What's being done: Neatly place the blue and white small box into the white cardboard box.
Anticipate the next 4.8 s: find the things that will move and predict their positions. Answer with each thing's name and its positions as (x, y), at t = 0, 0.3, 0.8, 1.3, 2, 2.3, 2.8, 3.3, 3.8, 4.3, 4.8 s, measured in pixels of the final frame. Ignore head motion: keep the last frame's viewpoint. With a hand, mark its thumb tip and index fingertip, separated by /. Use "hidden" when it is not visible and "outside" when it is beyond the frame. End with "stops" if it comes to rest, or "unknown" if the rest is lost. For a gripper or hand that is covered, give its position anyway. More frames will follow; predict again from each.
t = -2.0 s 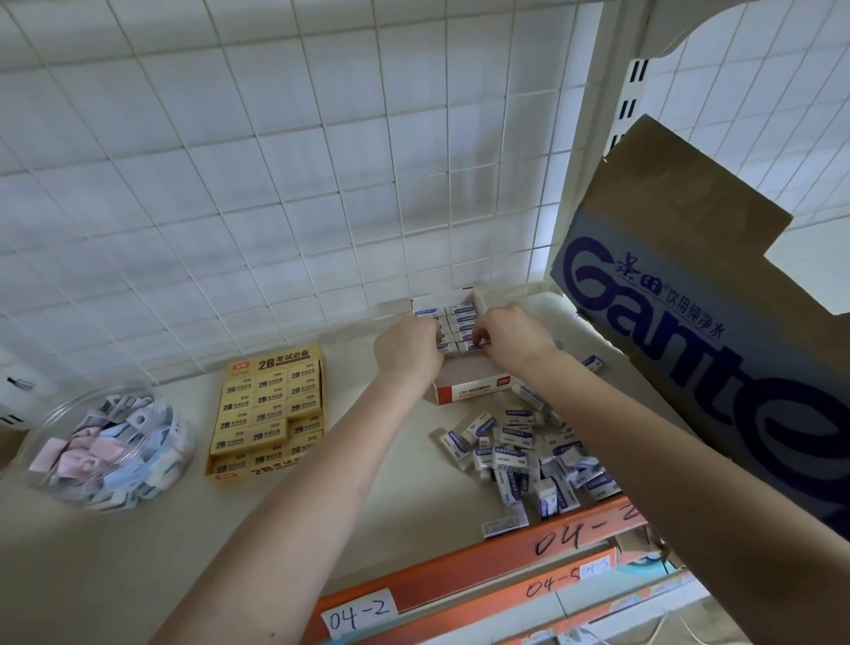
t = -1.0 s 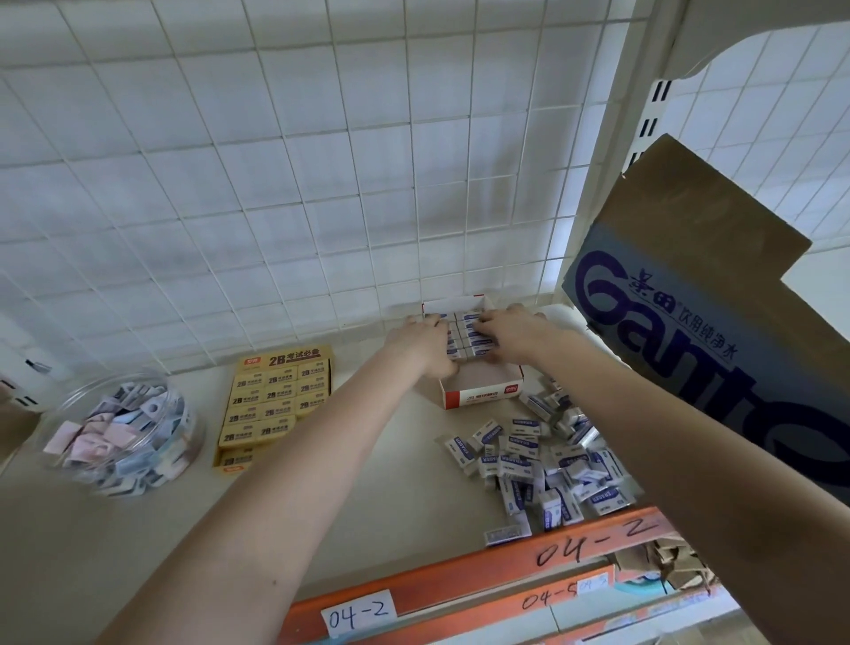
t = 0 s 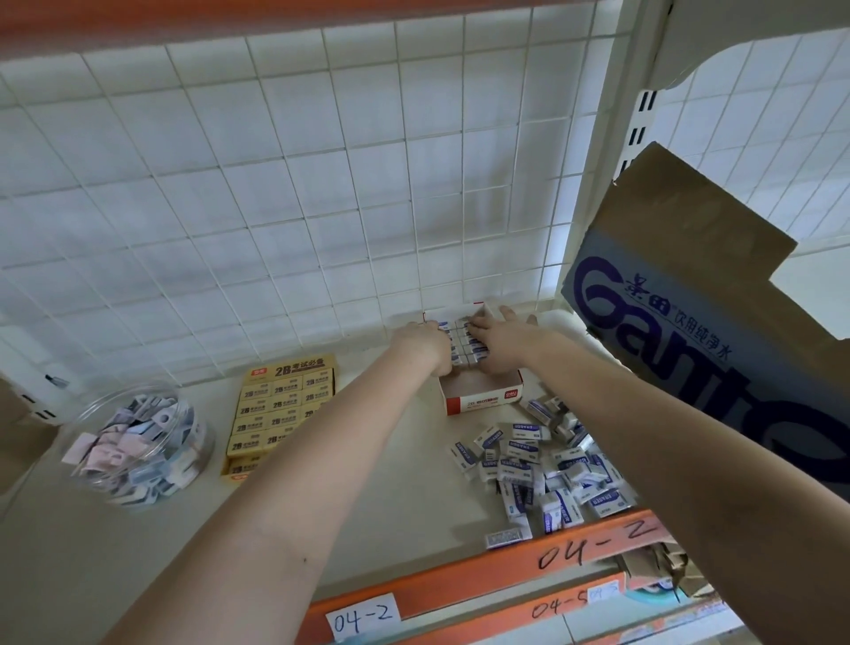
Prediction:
pile of blue and white small boxes: (545, 467) (545, 467) (567, 463) (512, 474) (510, 465) stops
blue and white small box: hidden hidden hidden hidden hidden (463, 450) (458, 454) (467, 452) (444, 387) (465, 362) (457, 369)
blue and white small box: hidden hidden hidden hidden hidden (556, 435) (552, 429) (548, 438) (557, 404) (495, 356) (483, 367)
left hand: (454, 363)/(440, 336) (471, 353)/(466, 320) (587, 493)/(557, 431) (491, 456)/(488, 430) (487, 454)/(488, 424) (478, 457)/(471, 429) (465, 465)/(471, 430) (479, 463)/(479, 431) (452, 400)/(452, 371) (461, 366)/(465, 357) (448, 366)/(445, 365)
right hand: (470, 365)/(461, 322) (514, 340)/(504, 291) (564, 391)/(546, 389) (530, 402)/(523, 398) (517, 455)/(513, 400) (542, 441)/(542, 397) (549, 441)/(543, 413) (550, 444)/(538, 422) (534, 407)/(527, 394) (496, 356)/(493, 348) (499, 358)/(488, 358)

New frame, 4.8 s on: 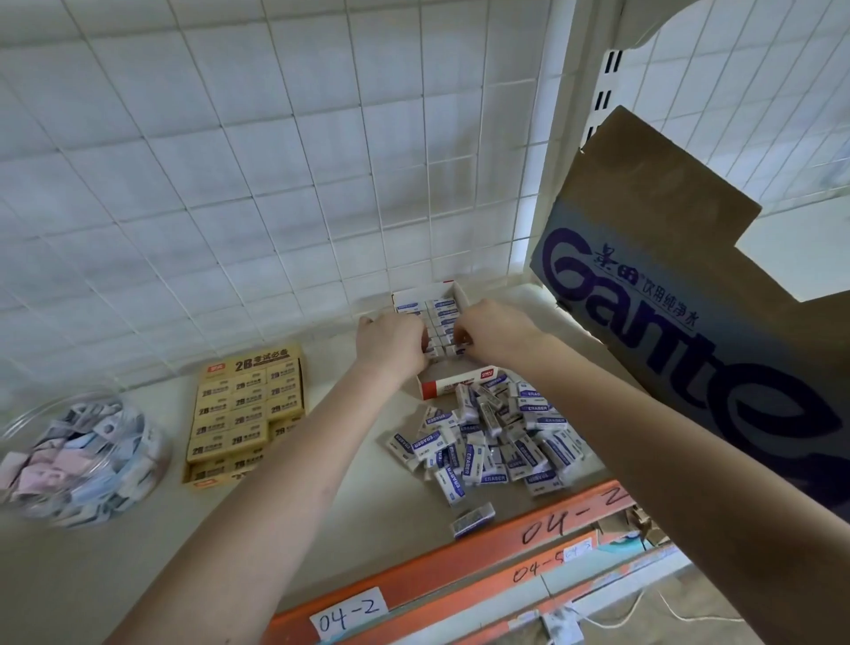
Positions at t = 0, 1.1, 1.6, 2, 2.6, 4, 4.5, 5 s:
blue and white small box: (440, 418) (440, 420) (431, 436) (430, 433) (423, 399) hidden (430, 371) (430, 371)
blue and white small box: hidden (514, 395) (488, 406) (507, 403) (500, 381) (469, 359) stops
blue and white small box: hidden hidden hidden hidden hidden hidden (456, 400) (435, 431)
left hand: (421, 349)/(417, 347) (443, 433)/(445, 405) (447, 444)/(446, 416) (439, 442)/(445, 415) (431, 409)/(435, 384) (452, 364)/(443, 353) (465, 403)/(463, 387) (440, 438)/(444, 411)
right hand: (472, 337)/(461, 337) (492, 397)/(490, 392) (476, 411)/(493, 420) (495, 399)/(495, 393) (496, 384)/(482, 375) (496, 351)/(487, 346) (486, 396)/(493, 395) (498, 418)/(495, 415)

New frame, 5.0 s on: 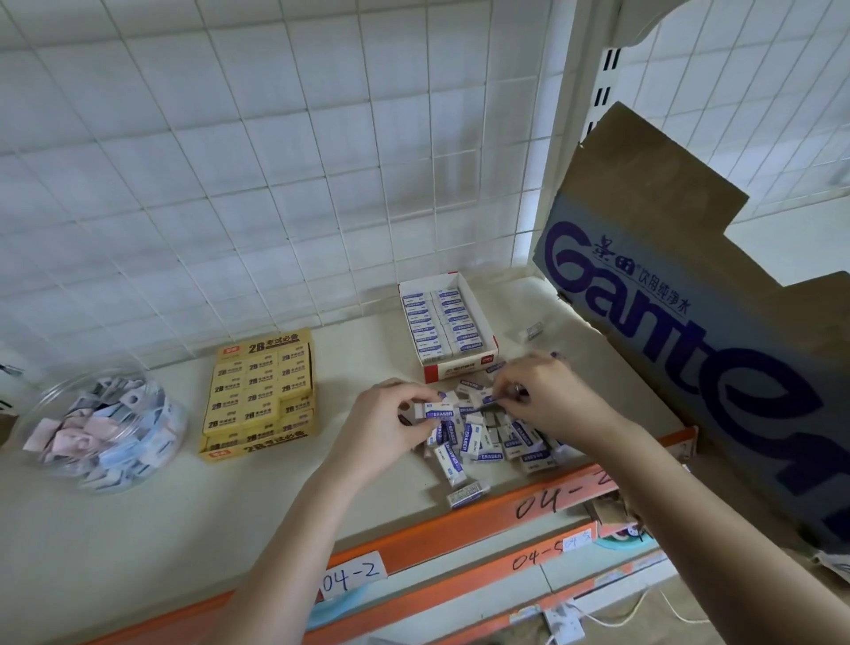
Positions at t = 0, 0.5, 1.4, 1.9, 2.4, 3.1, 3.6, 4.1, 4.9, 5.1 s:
blue and white small box: (436, 411) (458, 374) (438, 384) (435, 331) (437, 352) stops
blue and white small box: hidden hidden (503, 385) (489, 320) (467, 346) (474, 348) stops
blue and white small box: hidden hidden hidden hidden hidden hidden (481, 383) (481, 384) (406, 322) (415, 303)
blue and white small box: hidden hidden hidden hidden hidden hidden (535, 377) (540, 374) (508, 325) (490, 305)
left hand: (440, 416)/(444, 392) (456, 387)/(451, 363) (438, 394)/(449, 365) (439, 343)/(446, 323) (430, 351)/(430, 349) (440, 330)/(448, 322) (492, 392)/(494, 378) (500, 391)/(501, 376) (406, 336)/(417, 309) (418, 314)/(427, 292)
right hand: (496, 400)/(494, 397) (467, 378)/(452, 362) (492, 388)/(479, 373) (481, 327)/(474, 319) (475, 340)/(467, 339) (487, 320)/(478, 315) (542, 374)/(519, 362) (543, 377)/(523, 361) (502, 329)/(492, 314) (480, 308)/(473, 300)

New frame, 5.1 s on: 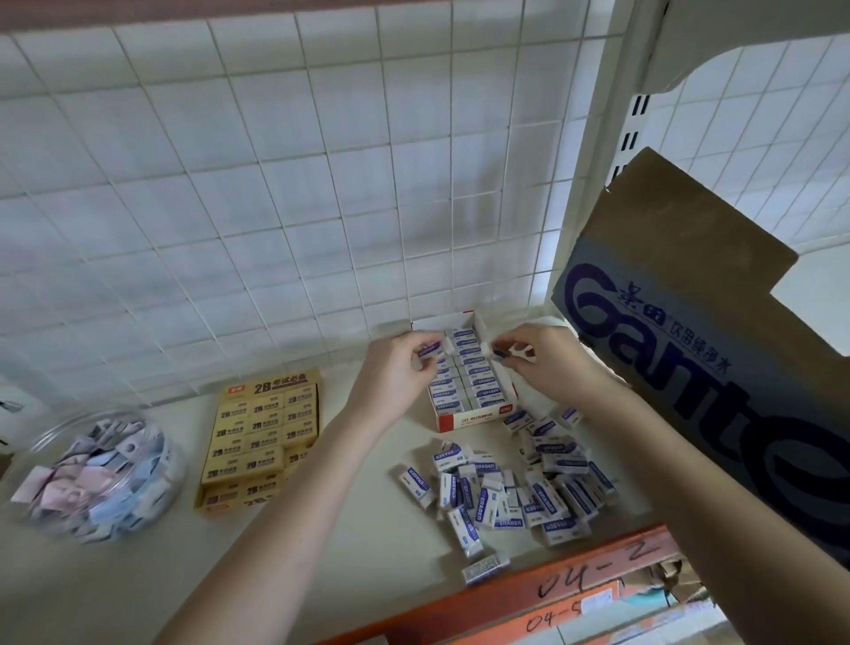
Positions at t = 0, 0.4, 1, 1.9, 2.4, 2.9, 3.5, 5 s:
blue and white small box: (430, 350) (436, 333) (435, 331) (432, 352) stops
blue and white small box: (509, 351) (465, 327) (460, 327) (470, 346) stops
blue and white small box: hidden hidden (452, 458) (449, 447) (442, 446) (454, 432) (435, 347) (435, 338)
blue and white small box: hidden hidden hidden (519, 424) (540, 421) (570, 428) (521, 343) (460, 334)
left hand: (432, 359)/(443, 336) (429, 337)/(436, 327) (412, 331)/(424, 331) (455, 461)/(462, 437) (460, 459)/(460, 429) (468, 445)/(469, 417) (442, 355)/(447, 337) (410, 346)/(424, 341)
right hand: (498, 355)/(490, 345) (471, 324)/(462, 319) (462, 322)/(459, 318) (525, 421)/(508, 413) (521, 424)/(527, 404) (584, 422)/(538, 417) (518, 348)/(506, 331) (470, 335)/(467, 330)

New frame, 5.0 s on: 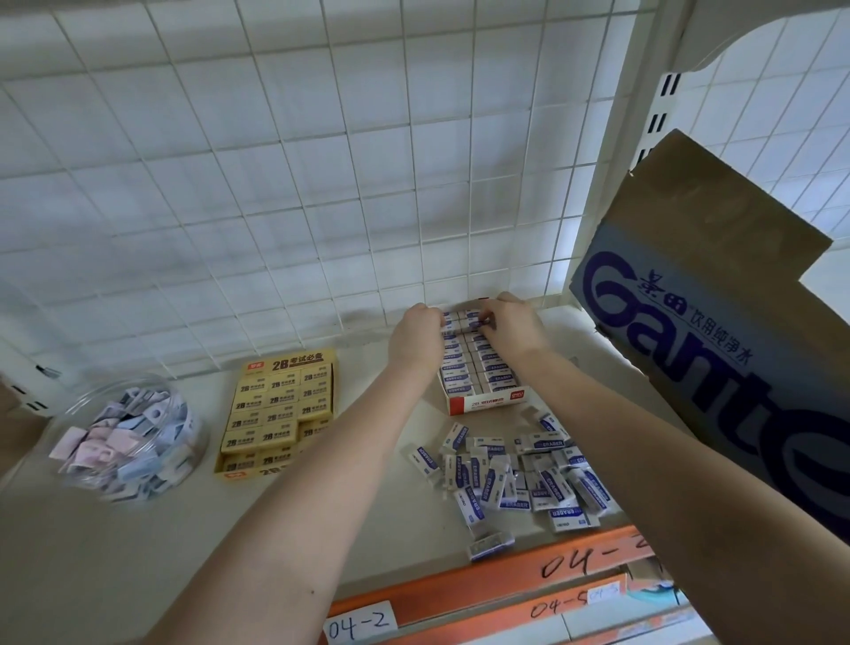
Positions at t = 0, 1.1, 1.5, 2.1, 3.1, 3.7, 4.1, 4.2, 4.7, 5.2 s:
blue and white small box: (449, 323) (446, 348) stops
blue and white small box: (474, 319) (489, 346) stops
blue and white small box: hidden hidden (546, 437) (499, 390) (423, 408) (447, 359) (460, 354) (456, 356) (456, 343) (457, 350)
blue and white small box: hidden (570, 369) (585, 384) (585, 385) (482, 347) hidden hidden hidden (482, 341) (482, 345)
left hand: (424, 329)/(438, 326) (553, 407)/(563, 389) (553, 441)/(555, 422) (505, 399)/(511, 369) (421, 417)/(427, 390) (437, 362)/(433, 346) (460, 371)/(453, 338) (453, 368)/(453, 335) (441, 352)/(447, 345) (438, 350)/(441, 346)
right hand: (485, 321)/(481, 316) (590, 374)/(563, 350) (597, 391)/(579, 383) (577, 383)/(567, 371) (485, 342)/(477, 337) (453, 373)/(451, 364) (472, 361)/(468, 360) (477, 351)/(473, 344) (498, 340)/(485, 335) (503, 341)/(493, 330)

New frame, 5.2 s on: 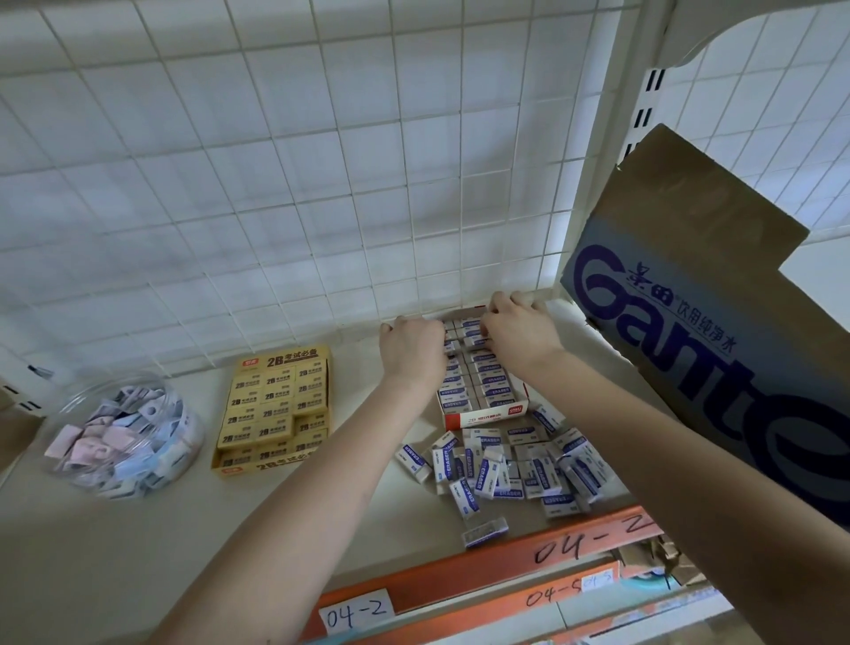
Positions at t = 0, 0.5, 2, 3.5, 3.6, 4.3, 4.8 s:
blue and white small box: hidden hidden (535, 452) (458, 360) (455, 362) (452, 354) (443, 357)
blue and white small box: hidden hidden (597, 467) (489, 347) (484, 350) stops
left hand: (431, 344)/(435, 340) (444, 341)/(443, 329) (556, 461)/(551, 430) (463, 369)/(456, 361) (445, 367)/(445, 360) (436, 350)/(440, 346) (440, 360)/(441, 345)
right hand: (496, 334)/(486, 324) (480, 332)/(471, 330) (590, 474)/(591, 442) (493, 352)/(484, 336) (489, 348)/(478, 339) (486, 344)/(476, 337) (487, 344)/(479, 328)

